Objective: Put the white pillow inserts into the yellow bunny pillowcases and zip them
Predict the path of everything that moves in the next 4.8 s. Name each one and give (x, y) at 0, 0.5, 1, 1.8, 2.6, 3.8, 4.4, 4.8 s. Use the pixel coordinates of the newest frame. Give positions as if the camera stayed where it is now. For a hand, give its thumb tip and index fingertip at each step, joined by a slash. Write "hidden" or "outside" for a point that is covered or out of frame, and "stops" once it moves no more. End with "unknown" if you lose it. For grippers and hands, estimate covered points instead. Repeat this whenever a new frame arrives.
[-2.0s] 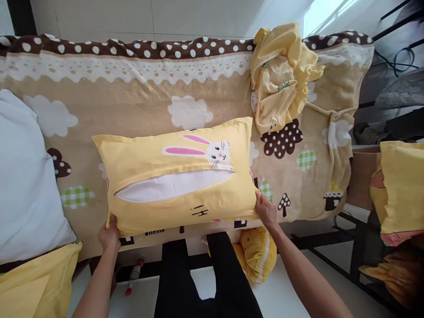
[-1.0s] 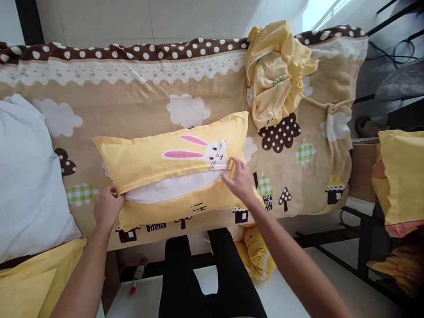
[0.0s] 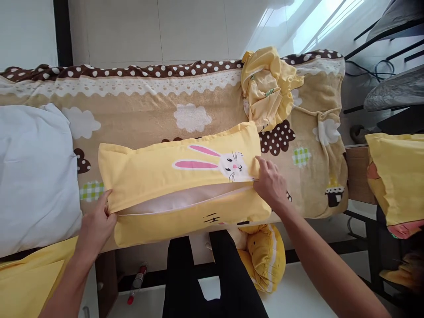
yellow bunny pillowcase with white insert: (184, 185) (185, 182) (184, 183) (187, 181) (184, 180) (187, 176) stops
left hand: (111, 209)/(112, 189) (126, 204)/(128, 188) (126, 205)/(127, 190) (123, 204)/(127, 205) (126, 199)/(126, 205) (125, 200)/(126, 206) (124, 196)/(127, 208) (129, 193)/(125, 206)
right hand: (259, 177)/(253, 158) (193, 204)/(184, 192) (216, 188)/(213, 181) (134, 213)/(134, 202) (137, 203)/(134, 205) (130, 203)/(128, 209) (135, 206)/(131, 213) (136, 202)/(133, 209)

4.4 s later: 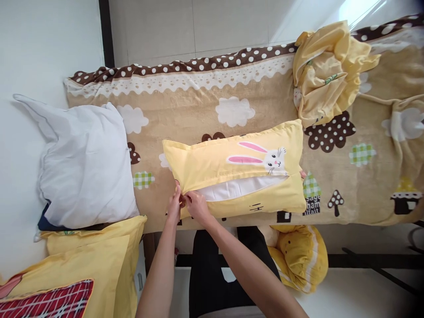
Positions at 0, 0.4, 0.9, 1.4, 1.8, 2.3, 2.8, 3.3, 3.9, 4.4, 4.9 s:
right hand: (187, 197)/(186, 203) (187, 193)/(186, 199) (186, 194)/(184, 201) (196, 195)/(194, 199) (208, 196)/(206, 201) (223, 199)/(220, 204) (251, 197)/(250, 203) (290, 190)/(288, 195) (301, 183)/(298, 189) (299, 174)/(299, 163) (298, 180)/(294, 171)

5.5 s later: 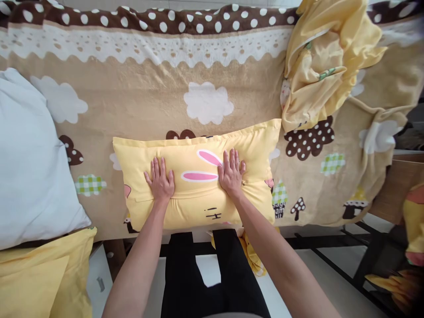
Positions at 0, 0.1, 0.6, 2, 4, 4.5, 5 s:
yellow bunny pillowcase with white insert: (197, 179) (197, 179) (199, 182) (196, 183) (188, 166) (193, 168) (196, 171)
right hand: (220, 165)/(225, 151) (218, 163)/(222, 151) (215, 166)/(219, 156) (246, 142)/(251, 128) (282, 176)/(271, 182) (271, 194)/(267, 198) (283, 175)/(286, 170)

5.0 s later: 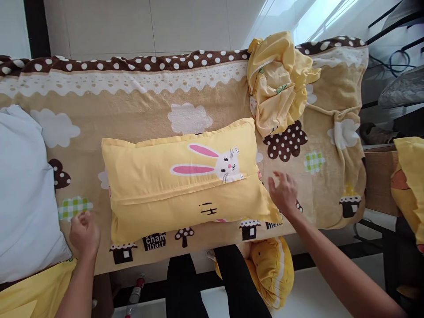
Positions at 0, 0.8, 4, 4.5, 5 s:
yellow bunny pillowcase with white insert: (185, 183) (188, 182) (179, 191) (181, 187) (182, 193)
left hand: (88, 211)/(88, 206) (119, 166)/(110, 163) (61, 247)/(87, 239) (108, 234)/(114, 237) (104, 233)/(112, 233)
right hand: (267, 177)/(269, 172) (243, 146)/(245, 146) (266, 190)/(265, 197) (249, 203)/(243, 204) (258, 208)/(257, 213)

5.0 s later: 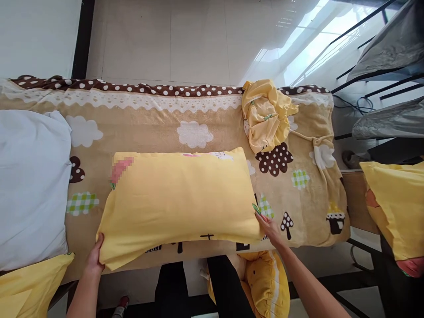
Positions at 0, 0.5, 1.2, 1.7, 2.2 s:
left hand: (107, 230)/(113, 232) (179, 200)/(179, 186) (153, 195)/(142, 186) (179, 172)/(176, 162) (152, 160)/(146, 158)
right hand: (251, 214)/(250, 221) (196, 200)/(195, 186) (218, 193)/(228, 178) (192, 177)/(191, 167) (217, 155)/(222, 156)

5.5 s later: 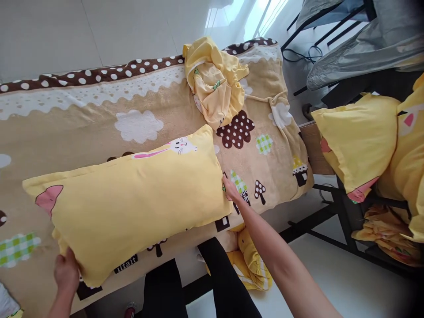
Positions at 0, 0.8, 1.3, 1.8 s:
yellow bunny pillowcase with white insert: (139, 203) (158, 197) (152, 194) (153, 194)
left hand: (72, 248)/(73, 257) (92, 272)/(99, 277) (97, 236)/(88, 221) (125, 209)/(123, 196)
right hand: (223, 175)/(218, 181) (226, 191)/(226, 185) (115, 219)/(113, 198) (205, 174)/(211, 162)

